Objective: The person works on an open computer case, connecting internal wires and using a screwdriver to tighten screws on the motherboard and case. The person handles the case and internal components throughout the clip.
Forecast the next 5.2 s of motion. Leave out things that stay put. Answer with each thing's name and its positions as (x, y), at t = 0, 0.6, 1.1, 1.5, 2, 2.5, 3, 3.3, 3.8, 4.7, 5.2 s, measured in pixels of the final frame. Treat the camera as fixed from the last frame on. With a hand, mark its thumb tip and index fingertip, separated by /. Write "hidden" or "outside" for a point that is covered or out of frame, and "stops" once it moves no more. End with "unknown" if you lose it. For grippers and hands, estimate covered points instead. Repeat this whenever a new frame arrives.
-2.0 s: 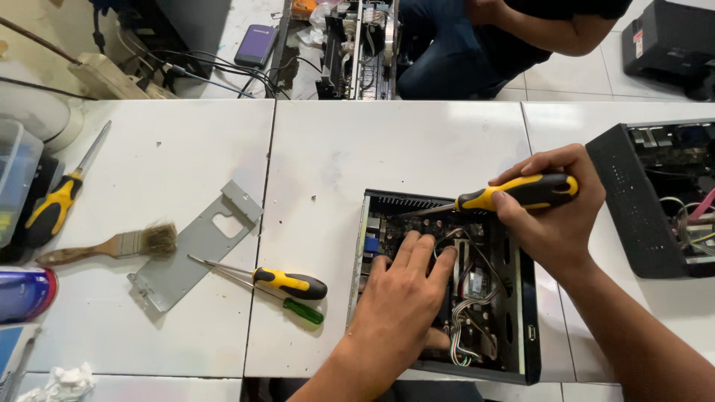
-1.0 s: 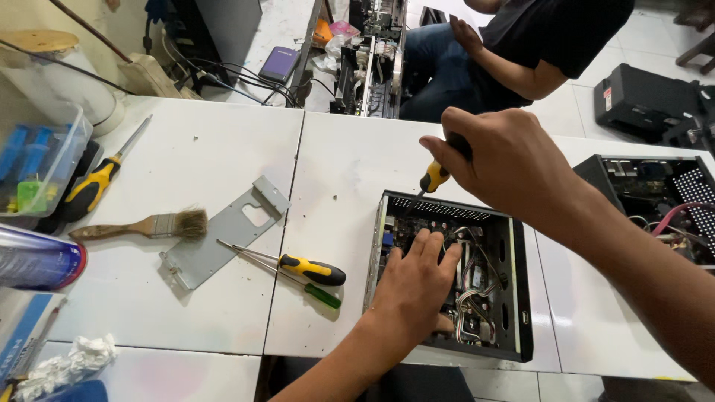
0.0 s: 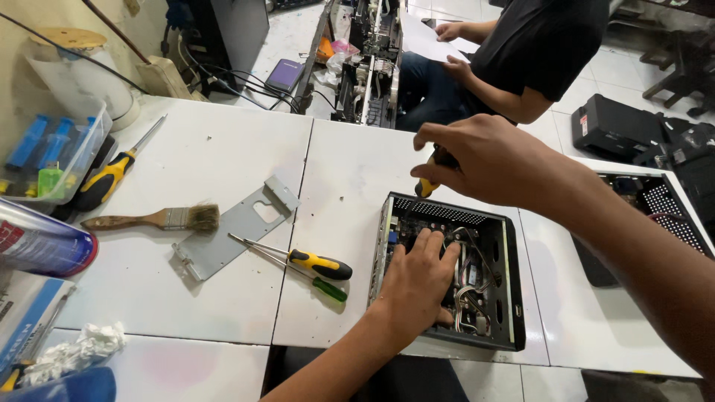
yellow and black screwdriver: (428, 182) (440, 172) (457, 176) (440, 183) (422, 186) (444, 183) (423, 195) (443, 191) (423, 186) (422, 192) (472, 167)
right hand: (418, 174)/(421, 151) (446, 182)/(438, 142) (470, 187)/(461, 143) (434, 175)/(448, 176) (415, 190)/(418, 181) (447, 197)/(441, 173) (438, 204)/(450, 193) (445, 192)/(456, 196) (422, 198)/(421, 181) (432, 185)/(454, 181) (497, 164)/(488, 159)

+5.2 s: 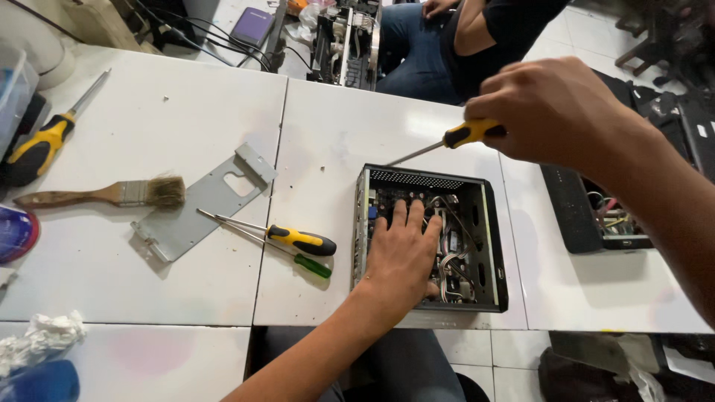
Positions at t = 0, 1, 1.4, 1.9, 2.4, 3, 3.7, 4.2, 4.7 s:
yellow and black screwdriver: (464, 134) (431, 152) (474, 167) (453, 171) (452, 167) (450, 168) (444, 171) (444, 167) (425, 157)
right hand: (490, 131)/(480, 125) (439, 171)/(451, 150) (484, 184)/(486, 153) (461, 188)/(455, 160) (464, 182)/(458, 154) (463, 182)/(453, 155) (459, 186)/(448, 158) (456, 180)/(444, 156) (426, 167)/(427, 147)

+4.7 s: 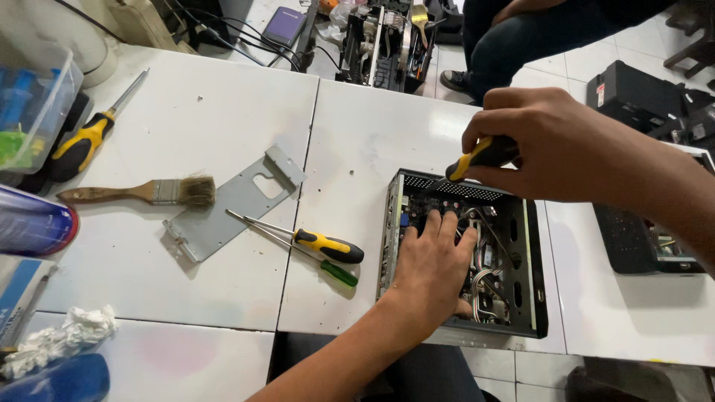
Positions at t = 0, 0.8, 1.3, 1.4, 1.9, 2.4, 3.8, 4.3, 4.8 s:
yellow and black screwdriver: (465, 165) (461, 156) (462, 158) (461, 158) (462, 158) (461, 158) (461, 167) (477, 153) (468, 157)
right hand: (466, 176)/(468, 154) (458, 154)/(466, 137) (460, 163)/(469, 141) (461, 161)/(469, 140) (465, 159)/(468, 138) (464, 164)/(468, 142) (472, 175)/(467, 155) (478, 132)/(508, 132) (489, 161)/(469, 145)

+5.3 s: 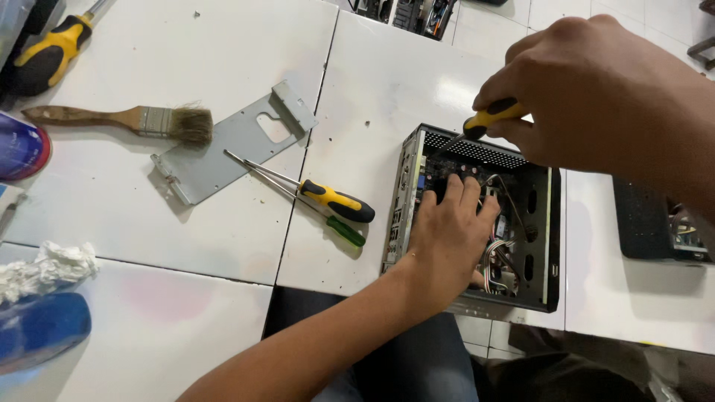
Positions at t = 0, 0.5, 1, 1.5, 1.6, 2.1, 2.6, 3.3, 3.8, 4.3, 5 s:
yellow and black screwdriver: (484, 119) (487, 121) (488, 121) (488, 128) (488, 125) (483, 132) (478, 128) (499, 122) (485, 124) (491, 128) (499, 108)
right hand: (497, 126)/(485, 120) (482, 131)/(501, 118) (508, 132)/(494, 104) (490, 138)/(494, 129) (487, 133)/(493, 123) (494, 161)/(466, 100) (496, 142)/(501, 125) (500, 144)/(501, 116) (504, 141)/(484, 132) (508, 143)/(502, 142) (531, 119)/(503, 103)

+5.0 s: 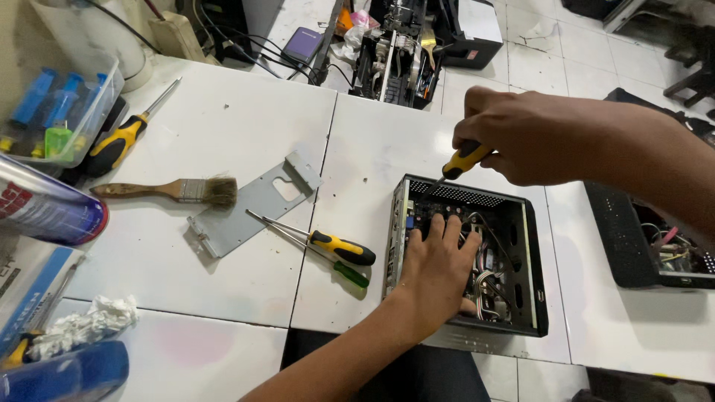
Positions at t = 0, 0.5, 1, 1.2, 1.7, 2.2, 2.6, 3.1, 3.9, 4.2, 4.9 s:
yellow and black screwdriver: (461, 162) (461, 174) (453, 172) (463, 174) (457, 174) (473, 168) (463, 165) (465, 172) (455, 173) (435, 168) (476, 174)
left hand: (474, 310)/(475, 234) (474, 313)/(475, 234) (475, 312)/(475, 233) (475, 313)/(475, 231) (481, 314)/(477, 233) (475, 312)/(476, 232) (476, 313)/(476, 240) (477, 315)/(476, 245) (476, 314)/(478, 246) (477, 318)/(477, 249) (481, 322)/(476, 253)
right hand: (487, 169)/(464, 158) (459, 186)/(507, 178) (447, 185)/(498, 183) (468, 189)/(480, 178) (464, 179)/(470, 168) (465, 181)/(506, 178) (462, 175)/(490, 169) (468, 187)/(476, 169) (459, 180)/(486, 166) (432, 158)/(466, 160) (492, 182)/(465, 166)

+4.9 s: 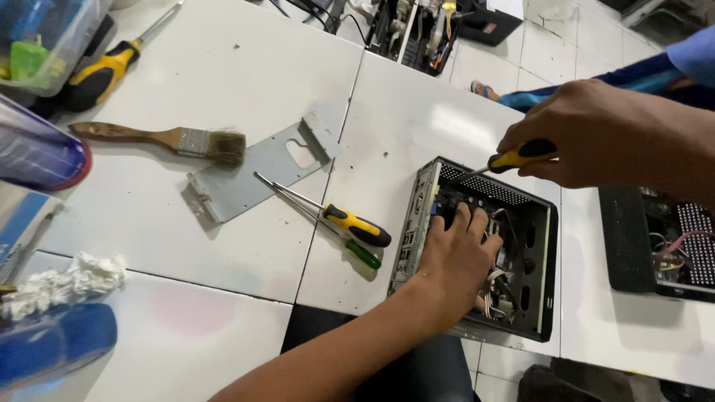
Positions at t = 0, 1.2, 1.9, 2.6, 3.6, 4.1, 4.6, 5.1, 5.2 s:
yellow and black screwdriver: (511, 160) (505, 166) (487, 165) (587, 163) (495, 190) (502, 191) (511, 188) (509, 189) (507, 193)
small metal screw: (385, 154) (385, 154) (385, 154) (385, 154) hidden hidden hidden (409, 164) (409, 157)
left hand: (483, 309)/(488, 241) (488, 301)/(489, 233) (485, 300)/(490, 241) (514, 293)/(512, 238) (378, 155)/(372, 156) (379, 169)/(372, 165) (381, 171)/(374, 166) (402, 168)/(399, 155) (402, 160)/(397, 148)
right hand: (527, 171)/(498, 150) (535, 167)/(497, 152) (500, 162)/(503, 152) (593, 182)/(592, 150) (498, 201)/(495, 189) (503, 199)/(504, 183) (513, 198)/(511, 182) stops

